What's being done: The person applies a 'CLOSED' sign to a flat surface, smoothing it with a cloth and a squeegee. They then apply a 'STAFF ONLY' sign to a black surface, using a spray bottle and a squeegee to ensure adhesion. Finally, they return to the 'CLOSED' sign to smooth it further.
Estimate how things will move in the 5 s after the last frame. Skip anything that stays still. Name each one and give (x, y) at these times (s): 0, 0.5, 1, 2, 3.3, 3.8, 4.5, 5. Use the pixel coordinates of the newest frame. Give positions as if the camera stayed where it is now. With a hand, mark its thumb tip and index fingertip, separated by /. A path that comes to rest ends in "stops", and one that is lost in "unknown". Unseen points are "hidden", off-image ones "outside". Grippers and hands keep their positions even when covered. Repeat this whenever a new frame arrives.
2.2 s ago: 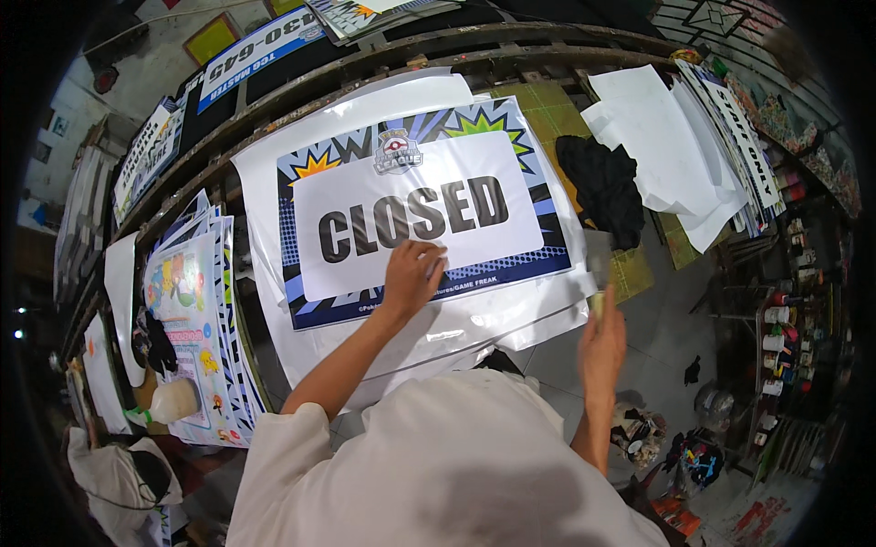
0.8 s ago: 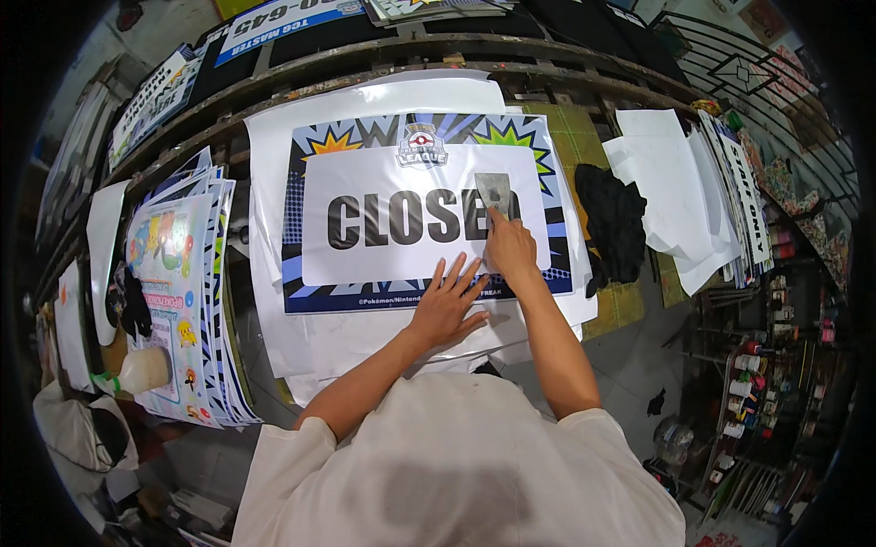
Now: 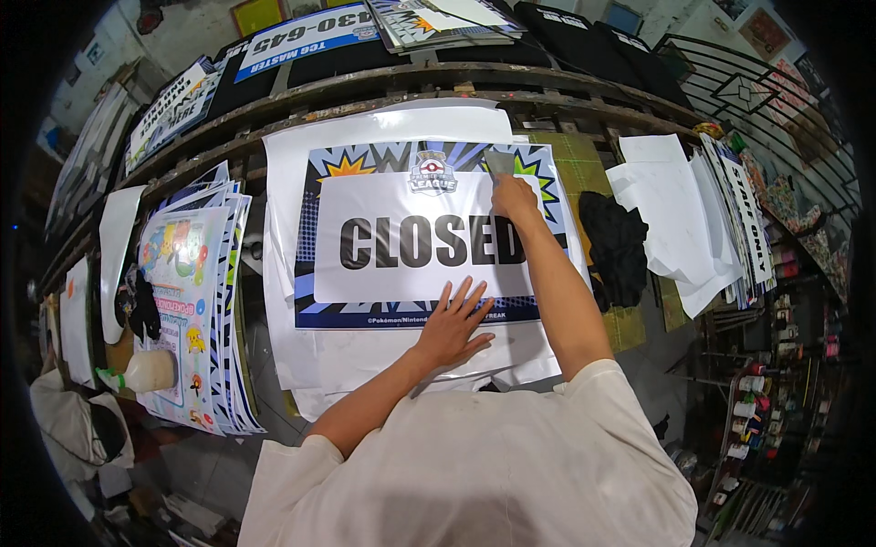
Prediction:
metal putty knife scraper: (501, 167) (532, 269) (529, 294) (519, 190) (509, 244) (505, 194) (507, 173) (505, 172)
right hand: (498, 191)/(498, 179) (541, 310)/(541, 282) (523, 333)/(527, 307) (519, 214)/(517, 204) (508, 275)/(508, 257) (506, 219)/(505, 211) (510, 197)/(507, 185) (505, 192)/(503, 185)

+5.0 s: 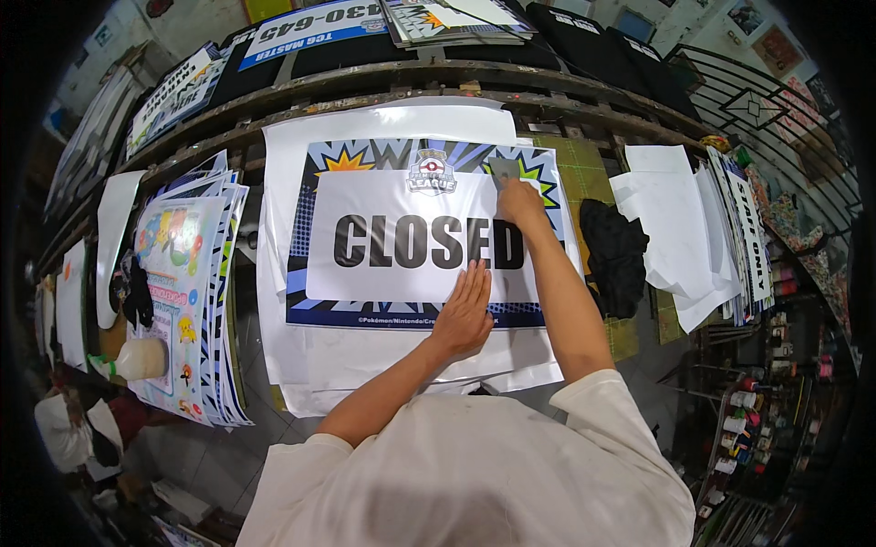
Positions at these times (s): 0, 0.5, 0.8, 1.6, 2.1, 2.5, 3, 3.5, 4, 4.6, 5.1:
metal putty knife scraper: (506, 174) (507, 188) (511, 162) (544, 316) (541, 236) (539, 189) (538, 162) (524, 248) (530, 178) (542, 192) (549, 311)
left hand: (488, 314)/(485, 272) (488, 317)/(484, 275) (490, 316)/(487, 274) (520, 330)/(516, 289) (521, 331)/(517, 289) (522, 331)/(518, 290) (523, 331)/(520, 290) (521, 332)/(518, 291) (523, 332)/(518, 291) (522, 332)/(517, 291) (523, 336)/(526, 298)
right hand: (505, 194)/(504, 187) (508, 206)/(507, 193) (513, 182)/(507, 171) (540, 349)/(543, 330) (540, 260)/(539, 248) (538, 210)/(537, 206) (546, 174)/(542, 169) (522, 271)/(524, 256) (530, 201)/(529, 194) (545, 211)/(543, 199) (549, 345)/(552, 325)

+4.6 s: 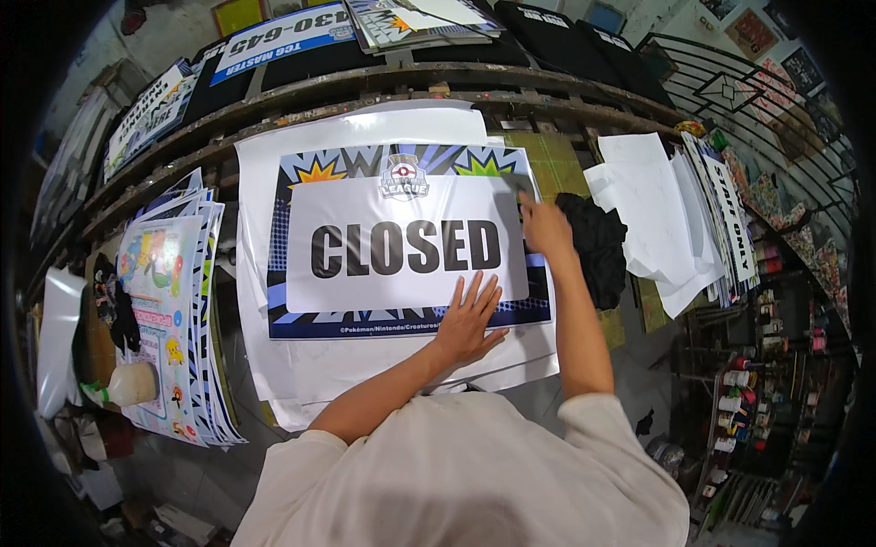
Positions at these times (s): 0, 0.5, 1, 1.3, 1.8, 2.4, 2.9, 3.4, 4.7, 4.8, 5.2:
metal putty knife scraper: (520, 190) (533, 309) (532, 227) (531, 188) (533, 163) (496, 327) (480, 225) (475, 162) (459, 220) (459, 207) (458, 167)
left hand: (507, 332)/(500, 291) (508, 336)/(508, 298) (508, 335)/(509, 299) (508, 337)/(509, 298) (508, 335)/(509, 296) (459, 339)/(450, 297) (463, 341)/(453, 297) unknown
right hand: (524, 209)/(522, 197) (535, 344)/(537, 323) (534, 252)/(533, 239) (533, 209)/(529, 200) (537, 176)/(533, 170) (497, 364)/(500, 337) (483, 250)/(481, 238) (480, 180)/(477, 174) (463, 244)/(459, 234) (463, 228)/(459, 218) (459, 187)/(458, 181)

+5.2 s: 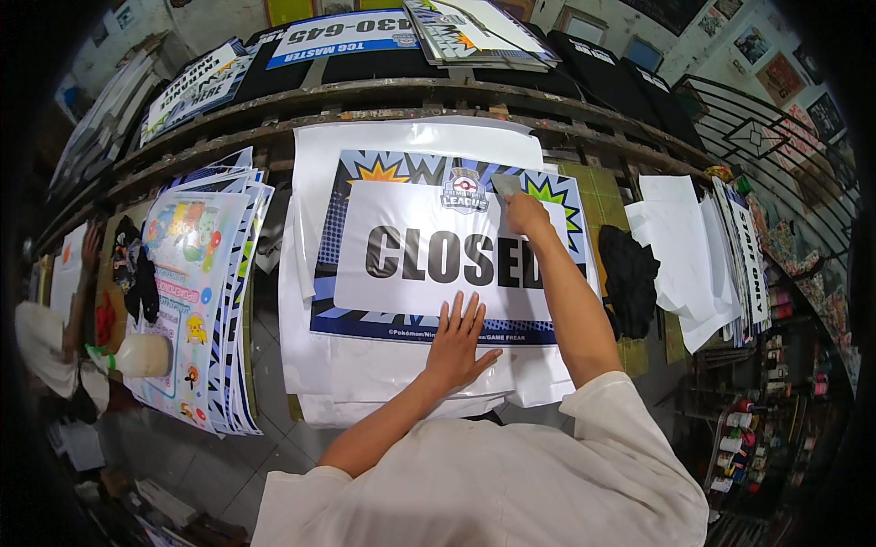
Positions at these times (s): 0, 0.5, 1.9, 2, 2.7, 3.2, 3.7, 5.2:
metal putty knife scraper: (508, 187) (514, 184) (489, 193) (488, 190) (490, 286) (472, 270) (471, 196) (448, 220)
left hand: (500, 352)/(480, 305) (497, 350)/(478, 303) (484, 346)/(461, 301) (484, 346)/(461, 301) (473, 335)/(445, 295) (462, 336)/(437, 296) unknown
right hand: (508, 207)/(506, 201) (518, 205)/(512, 195) (491, 213)/(488, 209) (491, 210)/(488, 207) (497, 319)/(495, 299) (475, 301)/(473, 283) (473, 214)/(471, 211) (450, 241)/(448, 235)

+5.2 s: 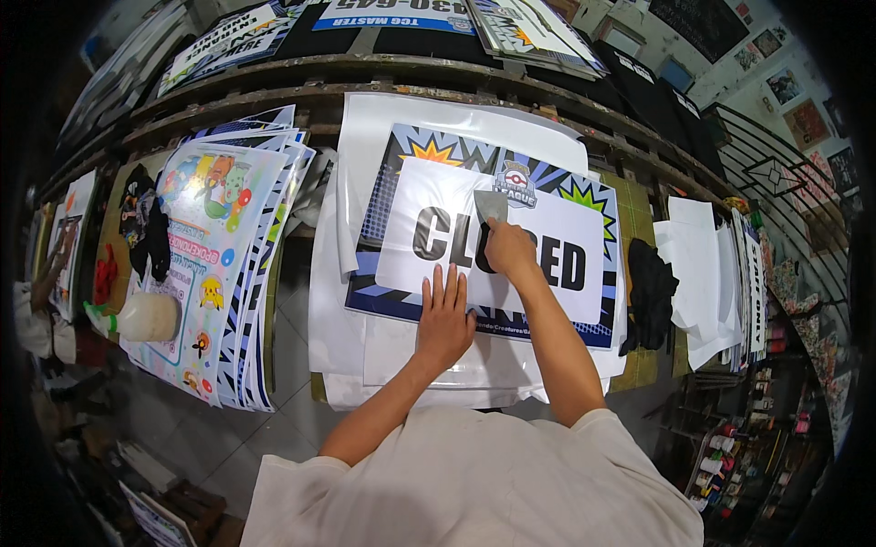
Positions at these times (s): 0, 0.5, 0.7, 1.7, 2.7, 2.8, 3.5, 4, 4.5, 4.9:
metal putty knife scraper: (493, 211) (496, 165) (498, 155) (465, 260) (480, 160) (474, 157) (472, 184) (460, 184) stops
left hand: (473, 314)/(460, 276) (474, 314)/(461, 276) (474, 313)/(460, 276) (389, 276)/(359, 246) (397, 278)/(364, 251) (396, 278)/(364, 250) (382, 166)/(369, 153) (392, 131)/(375, 133) (400, 116)/(389, 122) (396, 130)/(383, 133)
right hand: (494, 232)/(489, 225) (501, 193)/(501, 186) (502, 179)/(504, 174) (468, 299)/(468, 271) (480, 178)/(475, 173) (478, 174)/(474, 168) (472, 211)/(473, 195) (460, 218)/(463, 195) stops

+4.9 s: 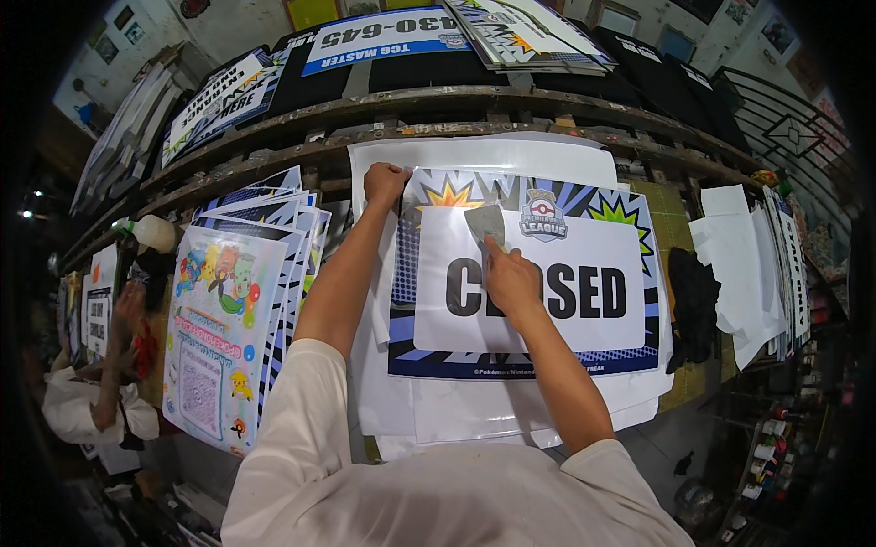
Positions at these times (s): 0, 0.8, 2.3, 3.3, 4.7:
metal putty knife scraper: (487, 227) (484, 183) (489, 199) (513, 350) (467, 201)
left hand: (411, 172)/(398, 176) (412, 174)/(403, 175) (414, 177)/(405, 177) (421, 220)/(393, 220) (407, 310)/(389, 313)
right hand: (491, 259)/(491, 239) (492, 200)/(489, 196) (483, 224)/(486, 218) (519, 390)/(516, 363) (474, 225)/(469, 216)

